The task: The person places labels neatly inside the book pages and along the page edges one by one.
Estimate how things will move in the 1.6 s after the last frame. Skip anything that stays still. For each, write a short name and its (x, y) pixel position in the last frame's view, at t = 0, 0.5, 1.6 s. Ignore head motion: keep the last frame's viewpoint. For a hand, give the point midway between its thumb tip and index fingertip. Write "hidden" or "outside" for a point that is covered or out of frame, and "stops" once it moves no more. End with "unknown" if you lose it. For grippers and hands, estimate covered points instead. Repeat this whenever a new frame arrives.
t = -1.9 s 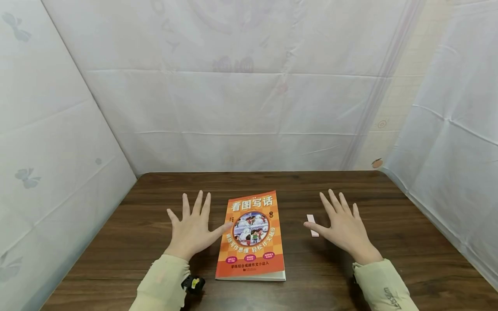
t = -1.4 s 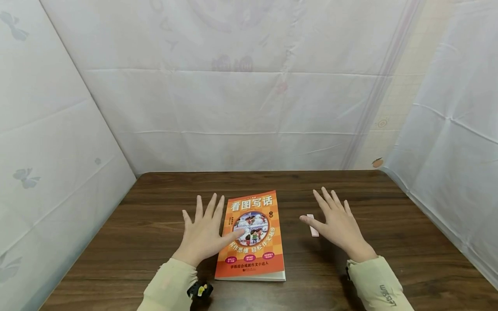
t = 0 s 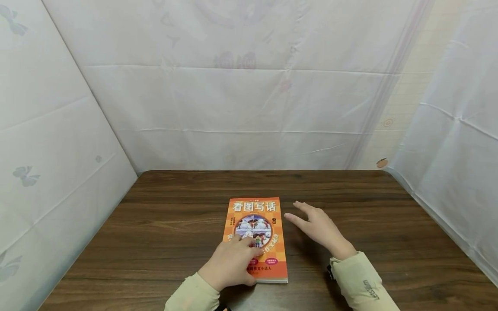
right hand: (284, 209) (280, 211) (276, 220)

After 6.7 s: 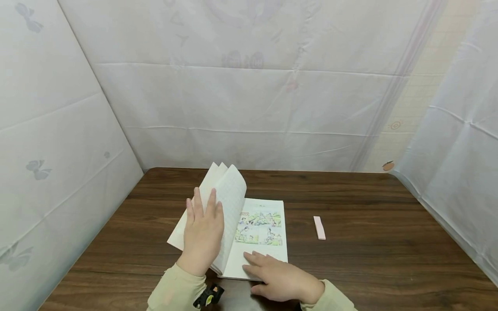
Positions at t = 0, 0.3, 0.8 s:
left hand: (212, 214) (222, 228) (229, 245)
right hand: (239, 282) (251, 272) (258, 271)

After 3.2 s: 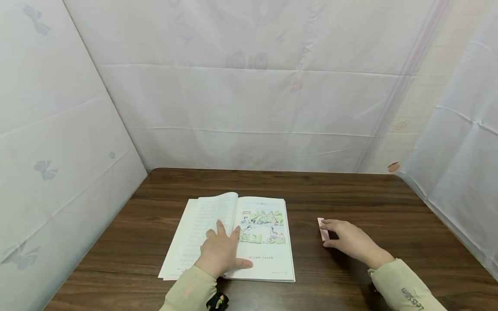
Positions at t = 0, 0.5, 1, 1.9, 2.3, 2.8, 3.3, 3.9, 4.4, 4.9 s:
pink sticky label: (323, 229) (323, 229) (323, 229) (323, 230) (323, 226) (323, 221) (324, 214) (323, 217) (326, 216) (329, 214)
right hand: (316, 236) (320, 241) (319, 240) (320, 235) (317, 228) (316, 224) (315, 224) (313, 224) (313, 222) (315, 220)

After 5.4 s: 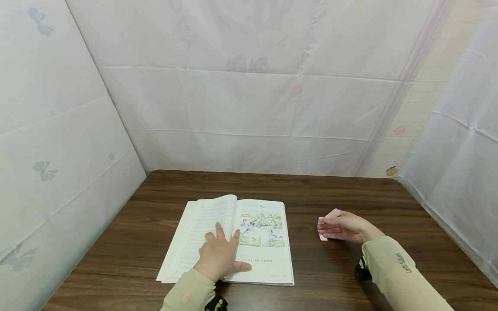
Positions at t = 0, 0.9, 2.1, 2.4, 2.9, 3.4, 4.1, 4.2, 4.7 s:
pink sticky label: (331, 217) (331, 217) (333, 217) (333, 218) (330, 218) (325, 215) (314, 208) (311, 212) (309, 211)
right hand: (314, 223) (316, 223) (320, 224) (320, 225) (316, 224) (312, 221) (305, 217) (303, 217) (301, 212)

